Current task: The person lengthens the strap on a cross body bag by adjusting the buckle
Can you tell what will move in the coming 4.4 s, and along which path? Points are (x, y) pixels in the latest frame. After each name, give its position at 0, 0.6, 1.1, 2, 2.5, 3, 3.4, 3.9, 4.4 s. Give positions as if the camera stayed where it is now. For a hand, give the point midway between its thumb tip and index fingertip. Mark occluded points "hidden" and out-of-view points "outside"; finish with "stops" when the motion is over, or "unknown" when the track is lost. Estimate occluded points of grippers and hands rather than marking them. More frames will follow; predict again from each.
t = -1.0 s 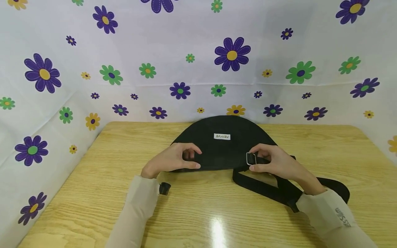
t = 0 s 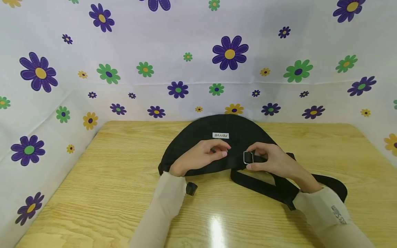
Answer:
left hand: (228, 150) (236, 150) (239, 153) (243, 158) (244, 157) (244, 155) (245, 154) (246, 155) (242, 149)

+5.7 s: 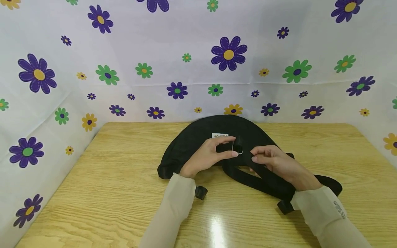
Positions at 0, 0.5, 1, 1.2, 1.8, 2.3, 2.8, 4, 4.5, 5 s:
right hand: (250, 159) (250, 158) (250, 157) (250, 158) (251, 157) (251, 157) (252, 156) (246, 152) (251, 155) (258, 160)

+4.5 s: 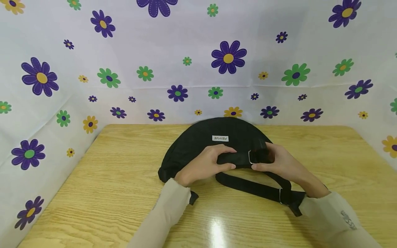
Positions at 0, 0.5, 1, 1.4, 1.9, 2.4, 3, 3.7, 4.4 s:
left hand: (235, 158) (224, 160) (211, 161) (214, 162) (215, 168) (221, 172) (233, 186) (215, 188) (228, 195)
right hand: (251, 157) (257, 162) (263, 163) (260, 166) (259, 179) (291, 176) (316, 190) (330, 174) unknown

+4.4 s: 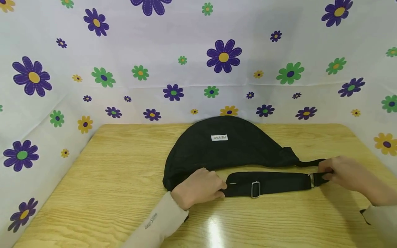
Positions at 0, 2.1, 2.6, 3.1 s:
left hand: (224, 193) (183, 195) (164, 191) (165, 189)

